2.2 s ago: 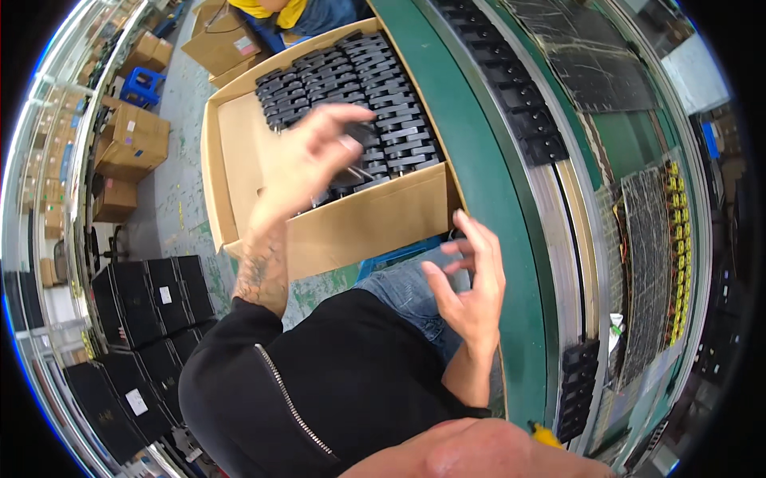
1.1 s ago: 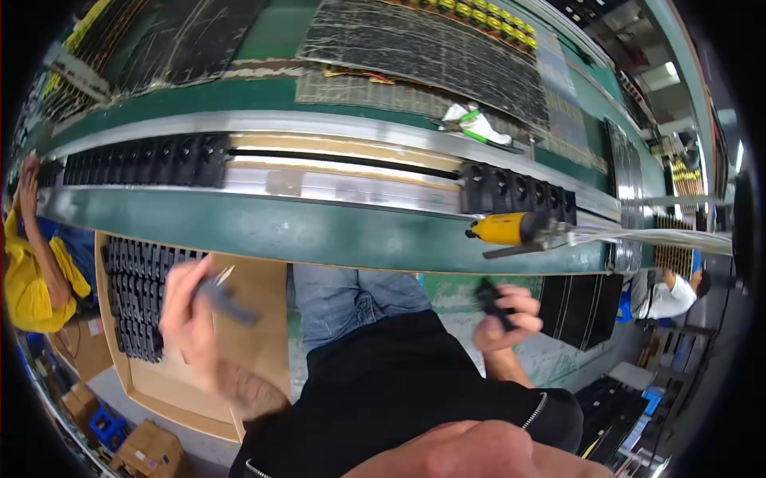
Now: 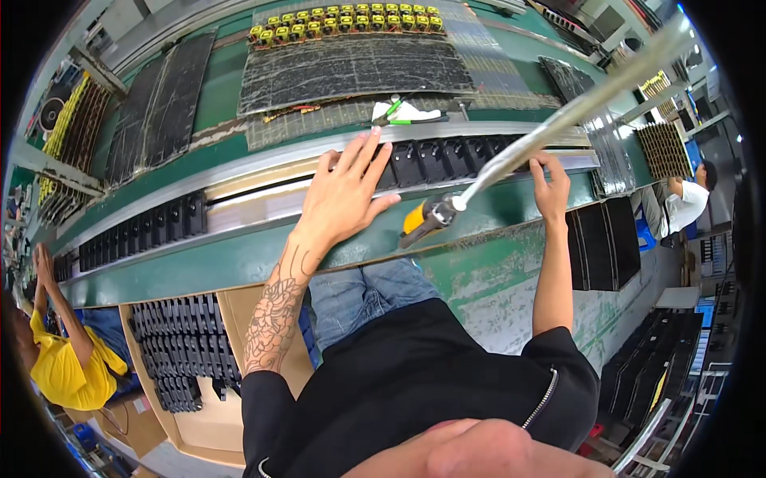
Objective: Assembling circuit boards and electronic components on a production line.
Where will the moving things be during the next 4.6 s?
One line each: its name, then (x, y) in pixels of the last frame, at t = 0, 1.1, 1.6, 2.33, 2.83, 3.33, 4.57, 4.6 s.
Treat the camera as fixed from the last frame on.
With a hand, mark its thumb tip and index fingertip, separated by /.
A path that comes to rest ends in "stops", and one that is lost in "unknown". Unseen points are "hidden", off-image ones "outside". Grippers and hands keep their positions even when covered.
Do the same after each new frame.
green circuit board with wires: hidden hidden hidden (297, 89) (324, 79) (349, 110) stops
left hand: (389, 197)/(392, 149) (292, 54)/(289, 18) (286, 59)/(283, 21) (309, 82)/(280, 63) (266, 96)/(262, 63) (334, 115)/(331, 95) (348, 108)/(333, 94) (352, 109)/(337, 94)
right hand: (536, 165)/(535, 159) (433, 16)/(440, 7) (414, 16)/(425, 15) (423, 41)/(441, 39) (342, 87)/(342, 64) (362, 107)/(356, 99) (408, 169)/(404, 163) (411, 154)/(406, 144)

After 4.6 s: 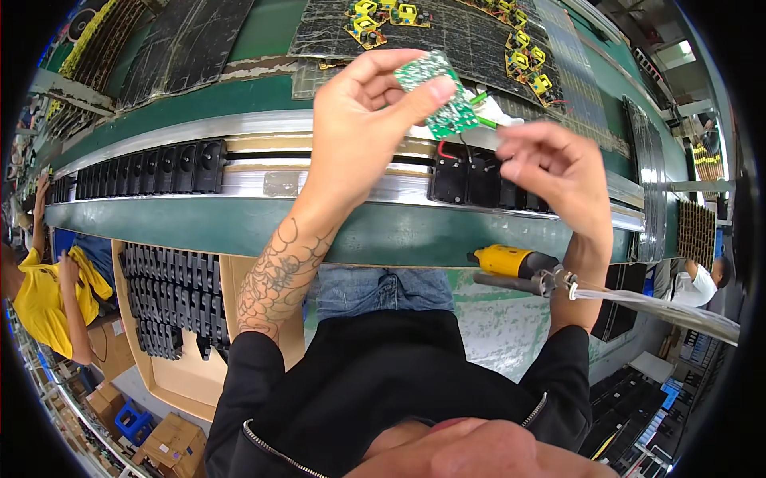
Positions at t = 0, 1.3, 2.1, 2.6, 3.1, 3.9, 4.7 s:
yellow pneumatic crimping tool: (512, 262) (512, 262) (512, 262) (521, 168) (509, 160) (503, 157) (507, 255)
green circuit board with wires: (436, 94) (448, 120) (430, 126) (429, 125) (428, 126) (429, 125) (464, 125)
left hand: (449, 97)/(430, 67) (454, 127)/(437, 96) (437, 133)/(422, 106) (432, 134)/(417, 104) (432, 136)/(417, 106) (429, 134)/(416, 105) (462, 131)/(463, 102)
right hand: (494, 171)/(492, 158) (454, 157)/(461, 159) (536, 292)/(523, 260) (505, 159)/(528, 120) (494, 151)/(519, 116) (499, 152)/(518, 119) (483, 164)/(484, 159)

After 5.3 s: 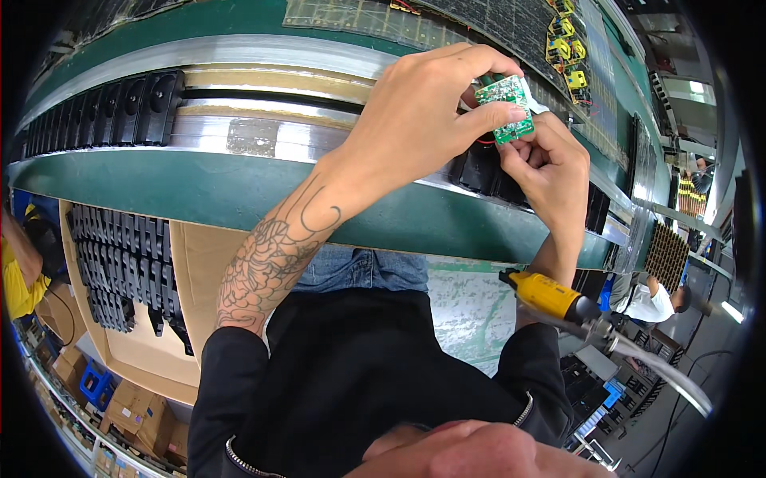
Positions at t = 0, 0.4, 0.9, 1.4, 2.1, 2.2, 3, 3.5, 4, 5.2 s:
yellow pneumatic crimping tool: (548, 295) (548, 295) (548, 295) (548, 295) (560, 160) (560, 159) (561, 155) (561, 156) (564, 259) (503, 255)
green circuit board with wires: (506, 109) (500, 107) (504, 115) (496, 110) (492, 109) (491, 108) (490, 107) (491, 106) (487, 93) (213, 29)
left hand: (506, 115)/(511, 77) (501, 116)/(503, 79) (501, 123)/(510, 88) (496, 113)/(507, 76) (492, 114)/(500, 76) (492, 115)/(499, 76) (496, 118)/(493, 85) (496, 119)/(494, 82) (490, 97)/(492, 56) (310, 188)/(324, 178)
right hand: (505, 148)/(511, 146) (504, 153)/(513, 151) (505, 156)/(514, 156) (540, 269)/(548, 233) (569, 143)/(587, 117) (569, 142)/(586, 118) (558, 135)/(577, 118) (556, 134)/(576, 115) (571, 267)/(590, 229) (596, 119)/(604, 105)

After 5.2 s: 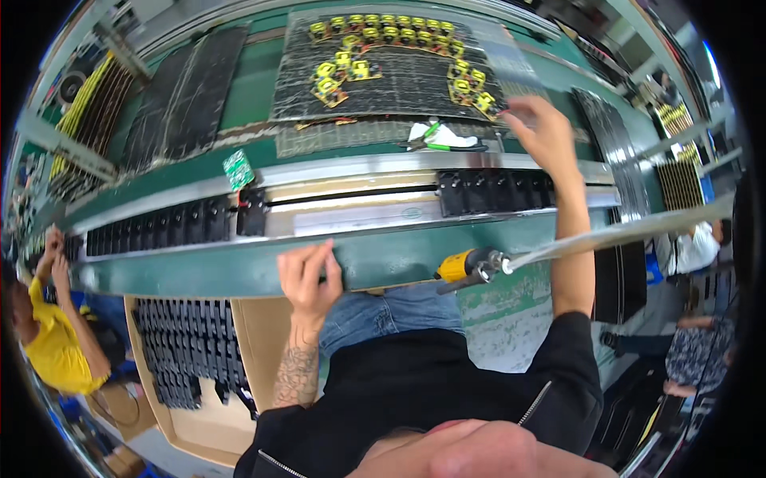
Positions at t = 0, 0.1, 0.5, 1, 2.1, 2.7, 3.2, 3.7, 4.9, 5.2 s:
yellow pneumatic crimping tool: (467, 264) (467, 264) (467, 264) (467, 264) (467, 264) (467, 264) (467, 264) (479, 274) (499, 172) (497, 172)
green circuit board with wires: (486, 105) (492, 104) (498, 100) (466, 139) (459, 148) (464, 153) (459, 155) (448, 151) (437, 150) (437, 150)
left hand: (326, 255)/(331, 244) (335, 258)/(342, 247) (337, 223)/(339, 207) (461, 138)/(458, 126) (457, 155)/(444, 133) unknown
right hand: (509, 120)/(512, 105) (492, 114)/(500, 90) (503, 126)/(503, 104) (480, 183)/(469, 176) (463, 182)/(460, 177) (464, 181)/(461, 175) (468, 187)/(463, 178) (496, 312)/(471, 267) (494, 162)/(504, 141) (495, 159)/(506, 140)

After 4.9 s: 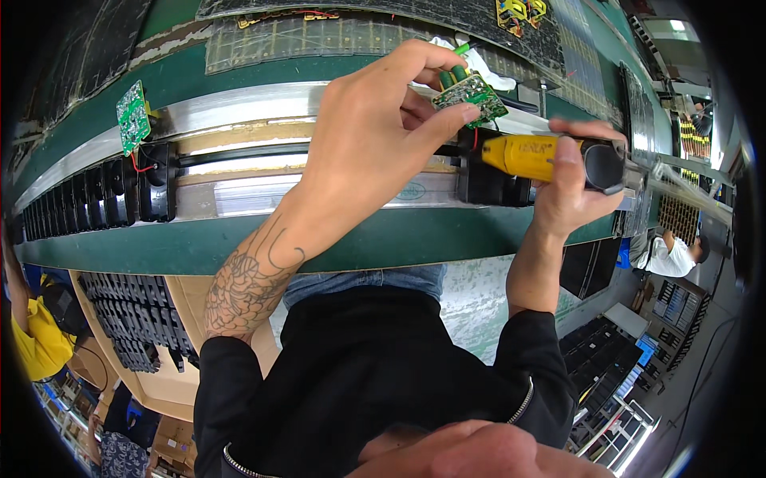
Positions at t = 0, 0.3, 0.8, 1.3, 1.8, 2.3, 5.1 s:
yellow pneumatic crimping tool: (548, 159) (547, 160) (565, 234) (468, 357) stops
green circuit board with wires: (470, 98) (471, 97) (477, 99) (499, 114) stops
left hand: (461, 119)/(456, 71) (461, 120)/(456, 72) (468, 119)/(460, 73) (488, 137)/(495, 88) (487, 136)/(496, 90) (485, 136)/(493, 90) (483, 131)/(487, 88)
right hand: (548, 143)/(573, 121) (551, 141)/(575, 120) (604, 227)/(617, 185) (516, 150)/(512, 144) (504, 153)/(500, 155) stops

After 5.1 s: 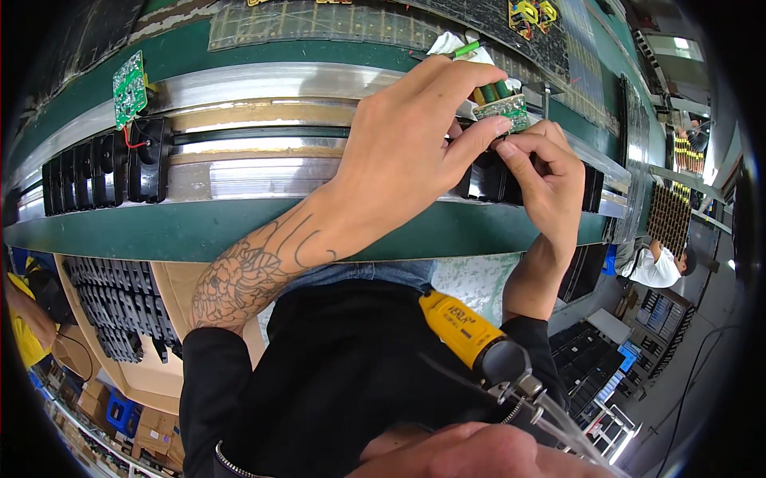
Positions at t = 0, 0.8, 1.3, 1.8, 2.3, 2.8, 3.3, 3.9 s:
yellow pneumatic crimping tool: (470, 336) (470, 336) (470, 336) (471, 328) (587, 180) (564, 164) stops
right hand: (501, 150)/(500, 148) (496, 149)/(496, 148) (497, 149)/(494, 145) (463, 350)/(446, 334) (577, 164)/(624, 129) (549, 144)/(585, 118) (546, 143)/(578, 119) (536, 134)/(578, 123)

